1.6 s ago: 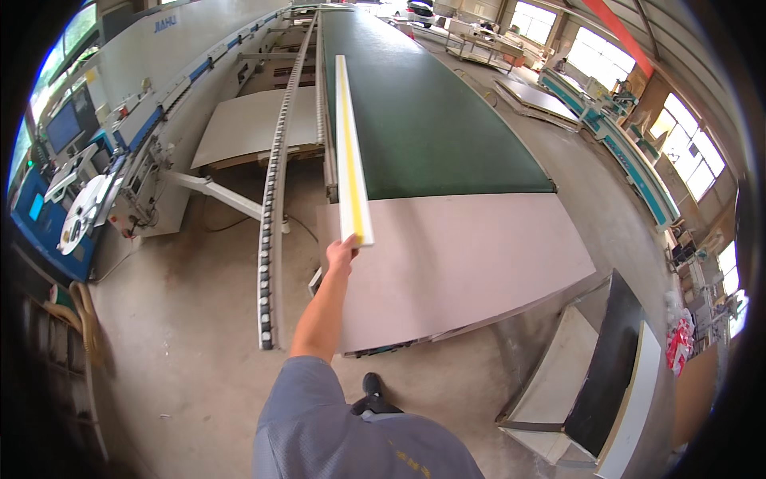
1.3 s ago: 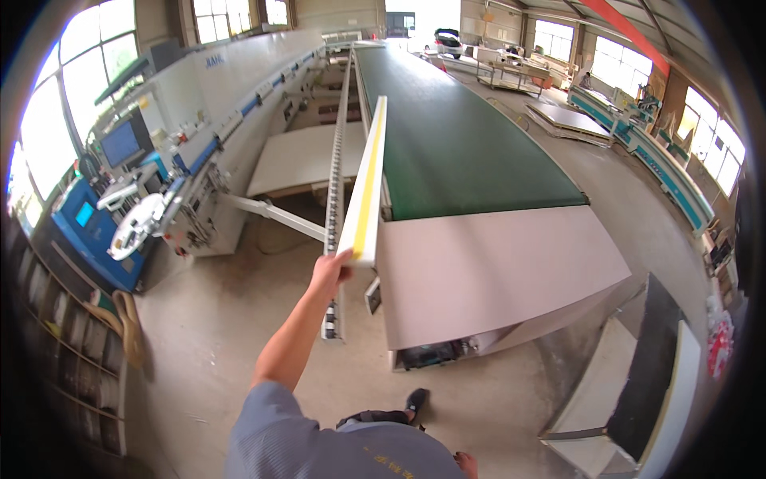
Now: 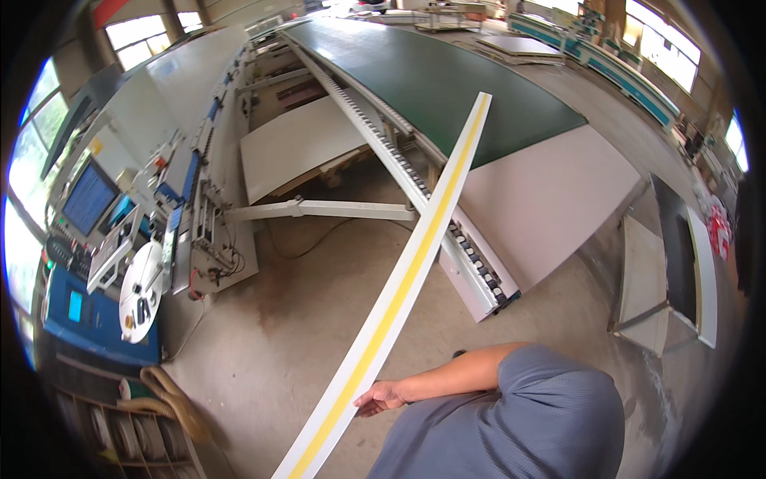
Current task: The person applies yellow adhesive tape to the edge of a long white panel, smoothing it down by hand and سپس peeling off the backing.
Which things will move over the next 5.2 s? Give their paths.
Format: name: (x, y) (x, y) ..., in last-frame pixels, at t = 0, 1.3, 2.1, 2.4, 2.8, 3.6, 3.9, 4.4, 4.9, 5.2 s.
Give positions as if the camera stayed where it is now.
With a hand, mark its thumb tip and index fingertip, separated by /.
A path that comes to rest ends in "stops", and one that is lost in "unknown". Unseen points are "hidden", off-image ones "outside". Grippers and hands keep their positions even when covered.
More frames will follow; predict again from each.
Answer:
long white panel: (400, 293) (417, 298) (297, 354) (302, 353) (303, 354) (305, 348) (300, 349) (310, 344) stops
long crumpled yellow tape: (321, 437) (314, 355) (287, 356) (285, 355) (285, 354) (280, 354) (274, 357) (271, 359) (270, 357) (262, 360)
left hand: outside (246, 377)/(237, 376) (249, 376)/(256, 368) (248, 376)/(256, 369) (249, 375)/(257, 368) (243, 383)/(255, 366) (247, 382)/(256, 367) (252, 375)/(256, 368) stops
right hand: (354, 400)/(350, 402) (420, 325)/(418, 329) (251, 370)/(245, 348) (250, 370)/(248, 351) (250, 368)/(248, 350) (249, 355)/(249, 348) (244, 356)/(234, 360) (248, 361)/(245, 362) (249, 356)/(244, 358) (246, 355)/(241, 360)

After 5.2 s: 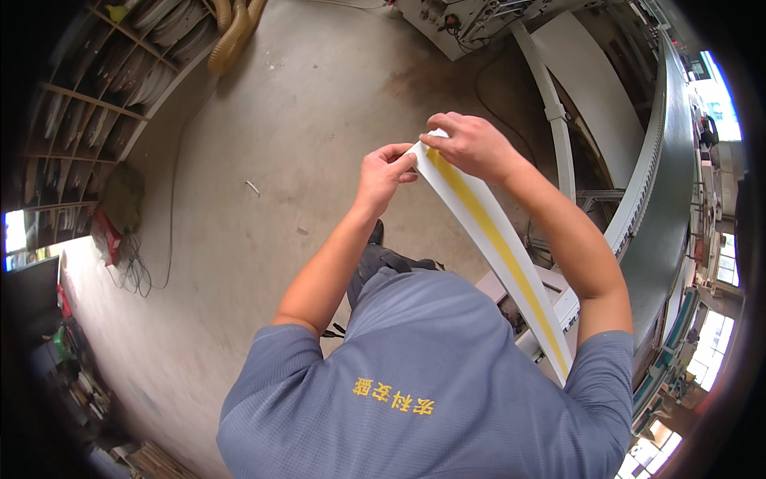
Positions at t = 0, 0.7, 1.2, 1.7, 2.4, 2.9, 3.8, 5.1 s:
long white panel: (503, 245) (520, 260) (527, 269) (562, 315) (570, 329) (559, 312) (545, 311) (545, 311)
long crumpled yellow tape: (452, 177) (464, 181) (464, 190) (432, 176) (484, 221) (558, 299) (582, 335) (502, 349)
left hand: (413, 150)/(418, 148) (418, 143)/(421, 147) (411, 149)/(407, 137) (423, 177)/(458, 148) (423, 182)/(462, 146) (421, 169)/(462, 135) (469, 294)/(471, 290) (535, 286)/(532, 285)
right hand: (446, 146)/(435, 139) (489, 176)/(488, 174) (571, 223)/(574, 212) (444, 181)/(456, 175) (506, 242)/(504, 240) (594, 342)/(595, 346) (568, 347)/(581, 348) (494, 365)/(499, 362)

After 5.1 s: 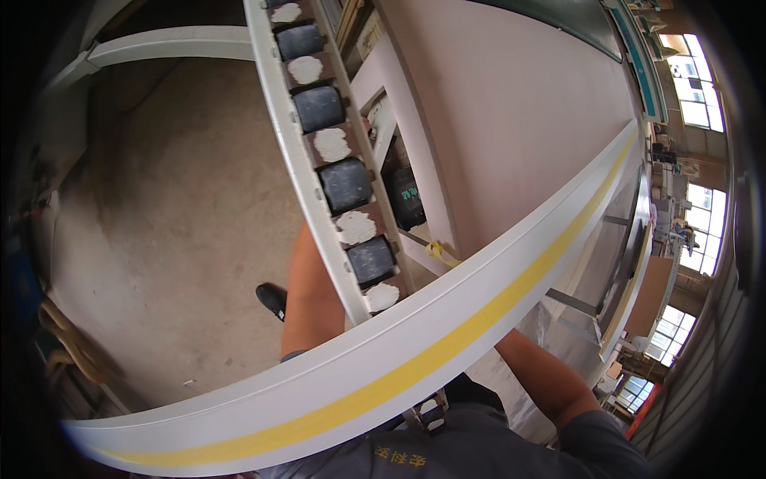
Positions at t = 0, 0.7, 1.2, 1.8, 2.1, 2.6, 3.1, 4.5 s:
long white panel: (431, 353) (431, 353) (221, 293) (183, 347) (167, 366) (150, 399) (134, 431) hidden
long crumpled yellow tape: (440, 251) (657, 282) (70, 351) (74, 349) (72, 350) (72, 353) (70, 356) (169, 425)
left hand: (368, 124)/(366, 126) (198, 444)/(184, 408) (101, 428)/(100, 409) (101, 430)/(100, 411) (100, 430)/(98, 411) (100, 430)/(99, 411) (99, 429)/(99, 412) (86, 420)/(86, 420)
right hand: (456, 286)/(459, 272) (608, 324)/(656, 248) (81, 403)/(68, 360) (82, 402)/(68, 361) (81, 405)/(67, 365) (82, 408)/(67, 368) (83, 413)/(64, 372) (155, 456)/(184, 460)

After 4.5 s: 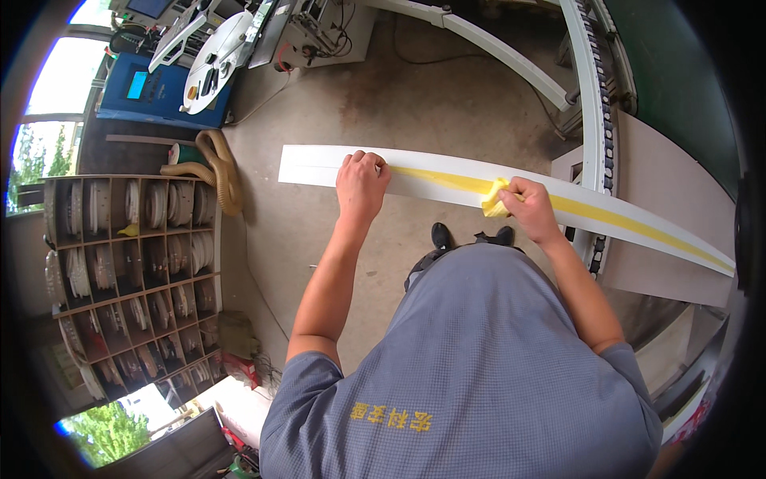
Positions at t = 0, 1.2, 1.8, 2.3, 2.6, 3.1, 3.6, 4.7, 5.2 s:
long white panel: (551, 201) (551, 201) (551, 201) (551, 201) (551, 201) (551, 201) (551, 201) (615, 209) (635, 212)
long crumpled yellow tape: (494, 199) (479, 192) (479, 194) (477, 196) (480, 193) (483, 187) (531, 186) (715, 226) (678, 218)
left hand: (381, 165)/(378, 166) (382, 168)/(376, 166) (432, 168)/(428, 172) (438, 164)/(421, 159) (434, 169)/(426, 167) (492, 170)/(471, 172) (470, 203)/(482, 154) (632, 207)/(627, 198) (699, 220)/(703, 214)
right hand: (501, 193)/(513, 205) (467, 197)/(480, 188) (466, 199)/(481, 190) (464, 202)/(482, 191) (465, 200)/(482, 189) (466, 188)/(483, 184) (523, 174)/(518, 188) (727, 216)/(719, 220) (655, 208)/(654, 206)

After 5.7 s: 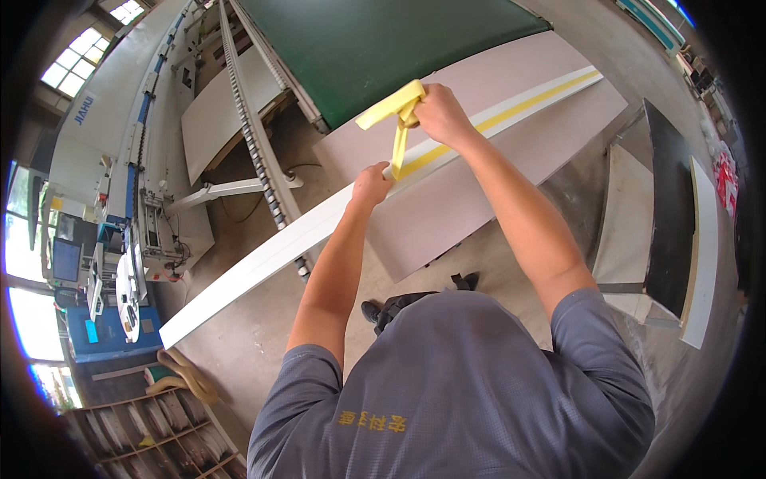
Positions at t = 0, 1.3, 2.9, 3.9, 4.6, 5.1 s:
long white panel: (401, 171) (485, 124) (365, 202) (363, 202) (362, 202) (370, 200)
long crumpled yellow tape: (399, 108) (527, 132) (427, 198) stops
short yellow tape strip: hidden (449, 138) hidden hidden hidden (421, 161)
left hand: (390, 181)/(387, 165) (519, 131)/(520, 138) (403, 192)/(410, 197) stops
right hand: (414, 101)/(405, 104) (538, 148)/(520, 139) (396, 174)/(385, 169) (401, 170)/(381, 167) (404, 165)/(401, 165) (432, 155)/(431, 154)

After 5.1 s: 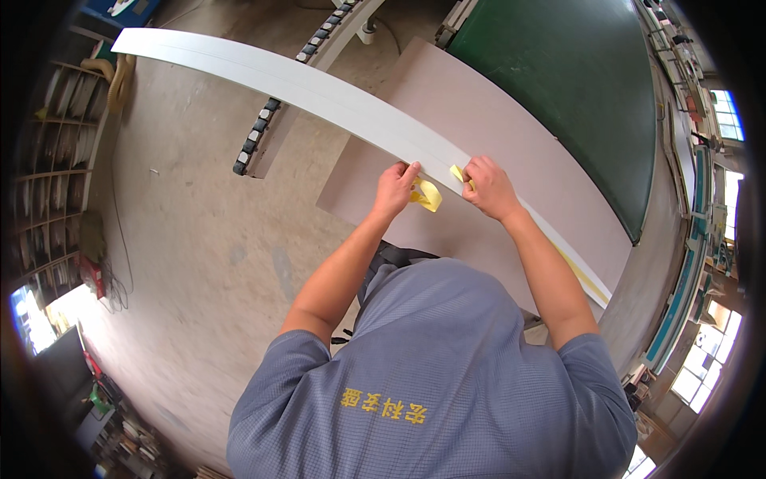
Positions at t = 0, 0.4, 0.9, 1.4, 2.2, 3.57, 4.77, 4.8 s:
long white panel: (389, 132) (396, 134) (406, 140) (415, 146) (447, 163) (439, 153) stops
long crumpled yellow tape: (426, 195) (424, 196) (428, 205) (446, 202) (428, 184) (437, 219) (459, 213) (458, 213)
short yellow tape strip: (461, 176) (474, 189) (485, 191) (475, 188) (531, 266) hidden hidden hidden
left hand: (418, 163)/(415, 175) (415, 162)/(414, 176) (430, 173)/(424, 183) (444, 169)/(440, 181) (429, 152)/(419, 167) (446, 204)/(446, 205) (470, 191)/(465, 199) (469, 191)/(465, 199)
right hand: (472, 182)/(473, 180) (488, 209)/(489, 205) (508, 196)/(511, 184) (466, 191)/(469, 202) (524, 282)/(526, 289) (484, 178)/(489, 166) stops

